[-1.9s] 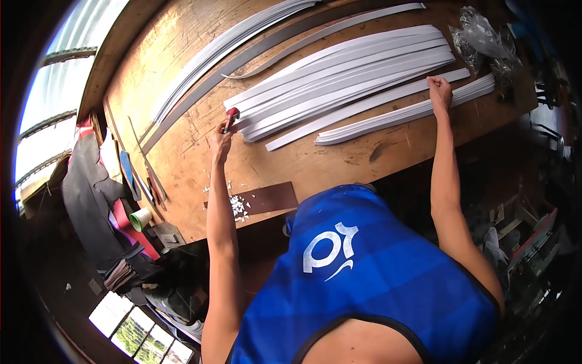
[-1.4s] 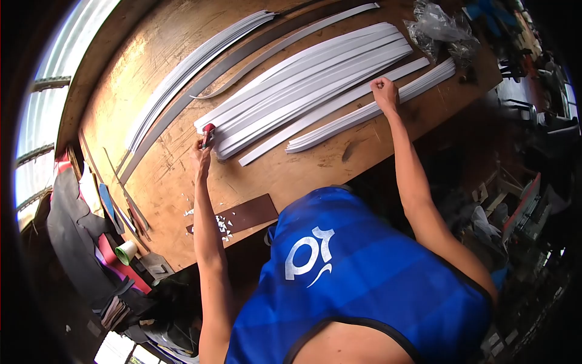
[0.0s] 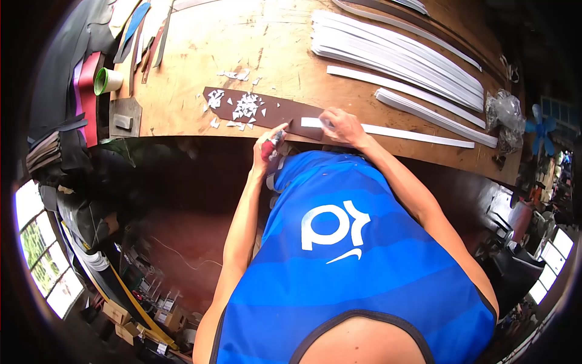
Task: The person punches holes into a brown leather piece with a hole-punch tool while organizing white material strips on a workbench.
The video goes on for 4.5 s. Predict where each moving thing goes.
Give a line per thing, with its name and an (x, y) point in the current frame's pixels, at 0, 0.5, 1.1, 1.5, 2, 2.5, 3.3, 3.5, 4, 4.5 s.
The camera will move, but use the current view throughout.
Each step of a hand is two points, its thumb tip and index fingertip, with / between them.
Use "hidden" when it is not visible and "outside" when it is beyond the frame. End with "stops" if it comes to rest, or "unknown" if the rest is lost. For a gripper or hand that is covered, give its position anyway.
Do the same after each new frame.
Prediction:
red-handled utility knife: (272, 144) (252, 143) (266, 149) (272, 146) (274, 147) stops
white strip: (391, 132) (377, 133) (369, 131) stops
small dark metal template: hidden (310, 124) (296, 122) stops
left hand: (284, 134)/(284, 124) (261, 131)/(260, 122) (273, 137)/(271, 127) (280, 135)/(277, 126) (283, 136)/(279, 125) stops
right hand: (324, 125)/(324, 119) (308, 128)/(307, 120) (299, 130)/(296, 116) (302, 129)/(297, 122) (296, 128)/(294, 122) (297, 128)/(293, 122) (296, 129)/(293, 122) (296, 128)/(293, 122) (295, 127)/(293, 122) (304, 129)/(299, 122)

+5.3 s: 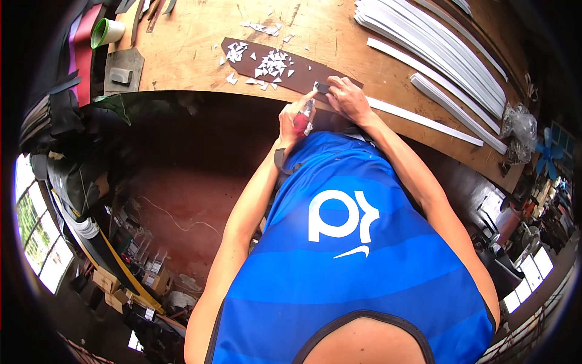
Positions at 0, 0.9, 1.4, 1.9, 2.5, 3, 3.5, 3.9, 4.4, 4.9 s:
red-handled utility knife: (303, 116) (292, 111) (289, 108) (286, 103) (291, 104) (282, 98) (287, 112) (302, 113) (327, 119) (327, 121)
left hand: (313, 104)/(313, 92) (304, 102)/(303, 92) (306, 101)/(311, 86) (302, 99)/(310, 89) (302, 101)/(314, 86) (299, 91)/(303, 82) (299, 98)/(299, 87) (306, 102)/(300, 92) (325, 105)/(317, 98) (324, 104)/(316, 96)

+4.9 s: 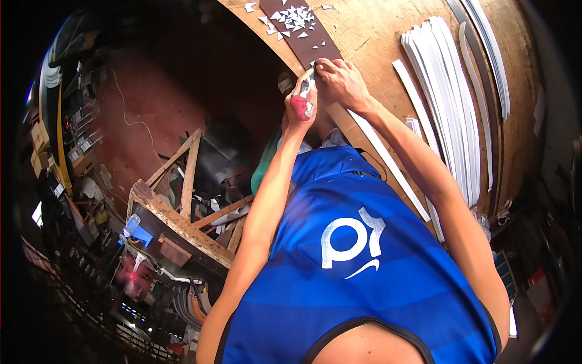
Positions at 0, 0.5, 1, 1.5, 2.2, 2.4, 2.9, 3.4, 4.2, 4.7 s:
red-handled utility knife: (303, 98) (306, 94) (307, 103) (311, 104) (280, 77) (276, 53) (328, 75) (339, 51) (432, 24) (426, 17)
white strip: (377, 145) (377, 143) (373, 142) (371, 142) (388, 170) (393, 178) (384, 149) (397, 157) (462, 147) (443, 123)
small dark metal template: hidden hidden (317, 67) (318, 68) (321, 68) (329, 70) (356, 119) (374, 160) hidden hidden
left hand: (311, 82)/(310, 71) (314, 76)/(312, 65) (316, 87)/(311, 75) (317, 89)/(312, 77) (296, 77)/(304, 68) (293, 53)/(302, 44) (320, 65)/(335, 62) (332, 68)/(334, 61) (425, 30)/(426, 25) (419, 22)/(415, 14)
right hand: (324, 82)/(319, 69) (326, 85)/(320, 72) (326, 82)/(318, 70) (326, 79)/(318, 68) (322, 77)/(323, 60) (327, 77)/(331, 61) (357, 120)/(358, 116) (393, 151)/(387, 151) (467, 201)/(462, 201) (455, 192)/(452, 193)

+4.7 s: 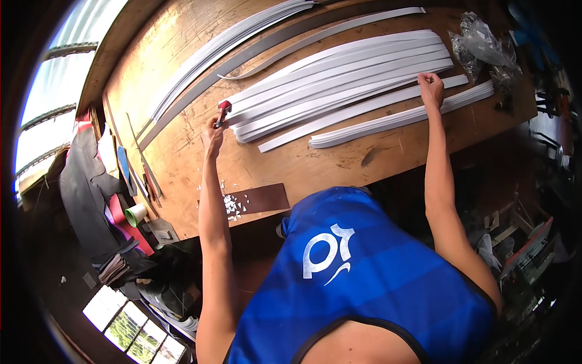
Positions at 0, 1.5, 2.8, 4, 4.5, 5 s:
red-handled utility knife: (223, 112) (249, 229) (245, 228) (259, 233) (259, 228) (261, 228)
white strip: hidden (328, 191) (324, 193) (315, 192) stops
small dark metal template: hidden (281, 204) (282, 200) (265, 202) stops
left hand: (227, 121)/(223, 120) (252, 220)/(246, 215) (246, 220)/(246, 212) (259, 223)/(251, 217) (260, 218)/(254, 212) (261, 218)/(255, 211)
right hand: (417, 73)/(420, 76) (280, 207)/(276, 202) (281, 204)/(277, 197) (272, 205)/(259, 198) (273, 203)/(266, 200) (271, 204)/(265, 201)

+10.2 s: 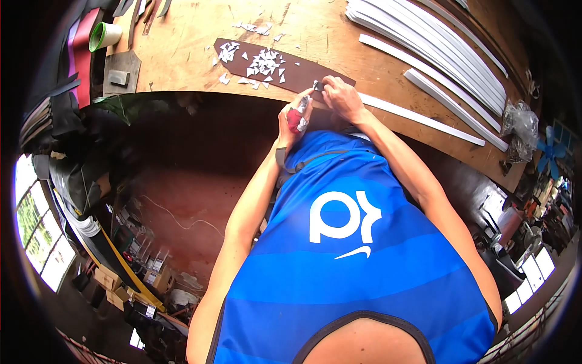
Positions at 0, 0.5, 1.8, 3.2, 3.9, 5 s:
red-handled utility knife: (297, 114) (299, 114) (285, 102) (292, 113) (328, 120) (325, 112)
white strip: (401, 111) (400, 112) (402, 109) (458, 135) (404, 116) (403, 115)
left hand: (311, 102)/(311, 90) (310, 101)/(309, 90) (299, 100)/(307, 87) (304, 107)/(301, 108) (327, 107)/(319, 99) (324, 99)/(314, 90)

